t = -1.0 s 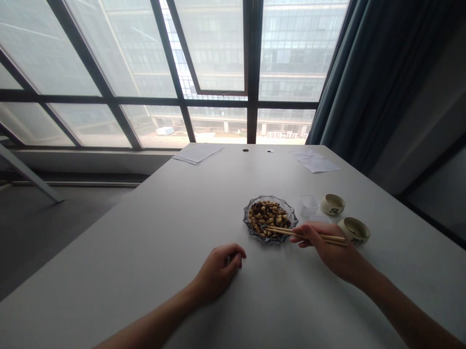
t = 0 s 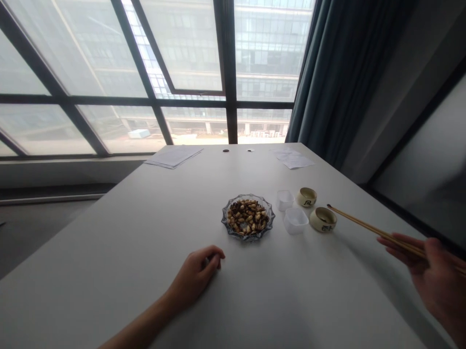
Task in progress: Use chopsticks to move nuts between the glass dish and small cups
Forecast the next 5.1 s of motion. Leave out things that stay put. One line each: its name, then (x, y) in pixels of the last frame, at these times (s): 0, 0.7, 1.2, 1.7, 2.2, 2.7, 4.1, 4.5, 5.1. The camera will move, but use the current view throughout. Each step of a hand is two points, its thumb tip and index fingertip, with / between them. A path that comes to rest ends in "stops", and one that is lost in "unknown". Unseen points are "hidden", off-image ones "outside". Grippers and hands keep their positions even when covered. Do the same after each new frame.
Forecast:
pair of wooden chopsticks: (349, 236) (399, 251) (394, 252) (336, 244) (279, 234) (281, 234) (367, 229) (275, 227) (276, 218)
small dark nut: (288, 213) (327, 214) hidden hidden hidden hidden hidden hidden hidden

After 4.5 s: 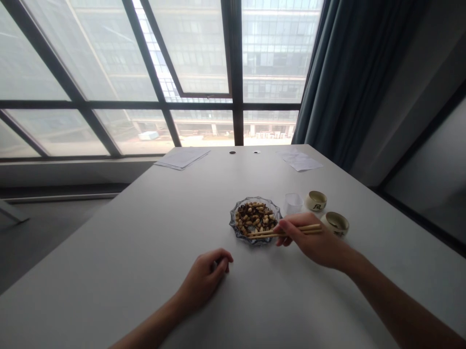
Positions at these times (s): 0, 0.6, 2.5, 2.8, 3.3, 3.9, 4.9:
pair of wooden chopsticks: (285, 232) (286, 223) (421, 243) (411, 248) (408, 247) (407, 250) (290, 236)
right hand: (279, 223)/(276, 237) (274, 215)/(276, 231) (432, 233)/(409, 237) (411, 232)/(393, 234) (400, 234)/(390, 236) (398, 238)/(388, 238) (289, 230)/(279, 239)

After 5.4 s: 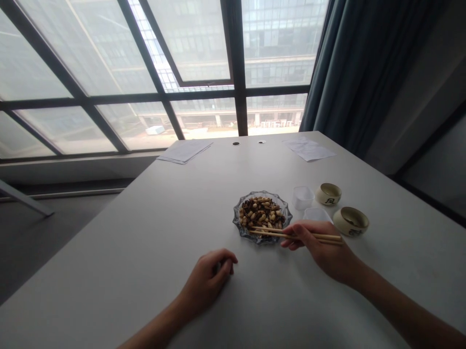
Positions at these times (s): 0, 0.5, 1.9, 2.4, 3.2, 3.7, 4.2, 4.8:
pair of wooden chopsticks: (296, 236) (304, 236) (335, 223) (374, 224) outside (456, 260) (461, 262) (289, 233)
small dark nut: hidden hidden (277, 218) (293, 205) (359, 213) hidden hidden hidden
right hand: (293, 226)/(283, 233) (300, 224)/(289, 233) (335, 207)/(328, 217) (377, 207)/(358, 215) outside/(448, 246) (460, 243)/(438, 246) outside/(444, 248) (282, 230)/(279, 242)

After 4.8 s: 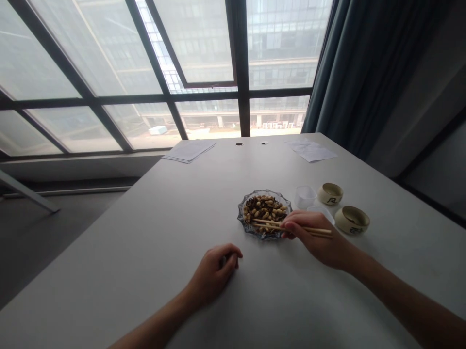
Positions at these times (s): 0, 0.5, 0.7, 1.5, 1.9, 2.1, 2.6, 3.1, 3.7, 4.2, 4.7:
pair of wooden chopsticks: (293, 228) (293, 229) (295, 229) (297, 223) (382, 219) (417, 228) (462, 254) outside (432, 265) (335, 231) (302, 205)
small dark nut: hidden hidden hidden (255, 225) (293, 203) (328, 201) (354, 219) hidden hidden hidden hidden
right hand: (286, 225)/(282, 237) (288, 226)/(281, 237) (292, 227)/(285, 239) (297, 208)/(287, 219) (391, 202)/(369, 212) (454, 217)/(424, 224) outside/(459, 246) outside (451, 252)/(419, 253) (323, 215)/(314, 231) (287, 200)/(291, 212)

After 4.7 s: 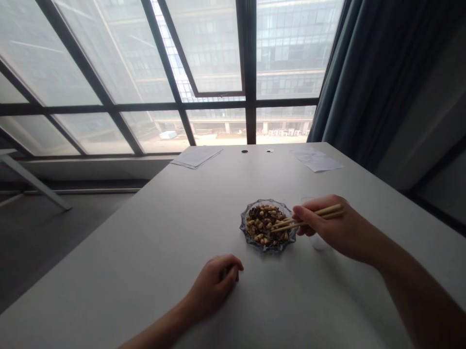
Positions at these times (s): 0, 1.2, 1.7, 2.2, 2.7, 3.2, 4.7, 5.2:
pair of wooden chopsticks: (307, 219) (298, 229) (424, 232) outside outside (322, 246) outside outside
small dark nut: hidden hidden (312, 213) (374, 238) hidden hidden hidden hidden
right hand: (291, 213)/(295, 225) (284, 221)/(289, 238) (409, 205)/(384, 218) outside outside (317, 237)/(304, 243) outside outside

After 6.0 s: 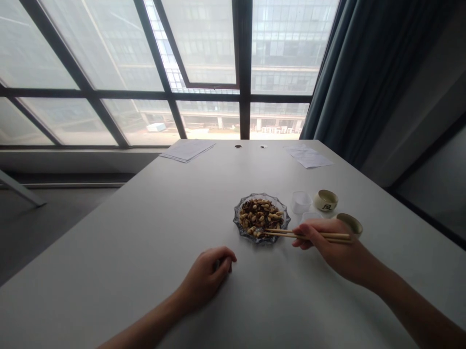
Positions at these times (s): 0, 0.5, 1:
pair of wooden chopsticks: (307, 235) (321, 234) (399, 248)
right hand: (299, 227)/(292, 237) (315, 220)/(305, 227) (389, 230)/(366, 231)

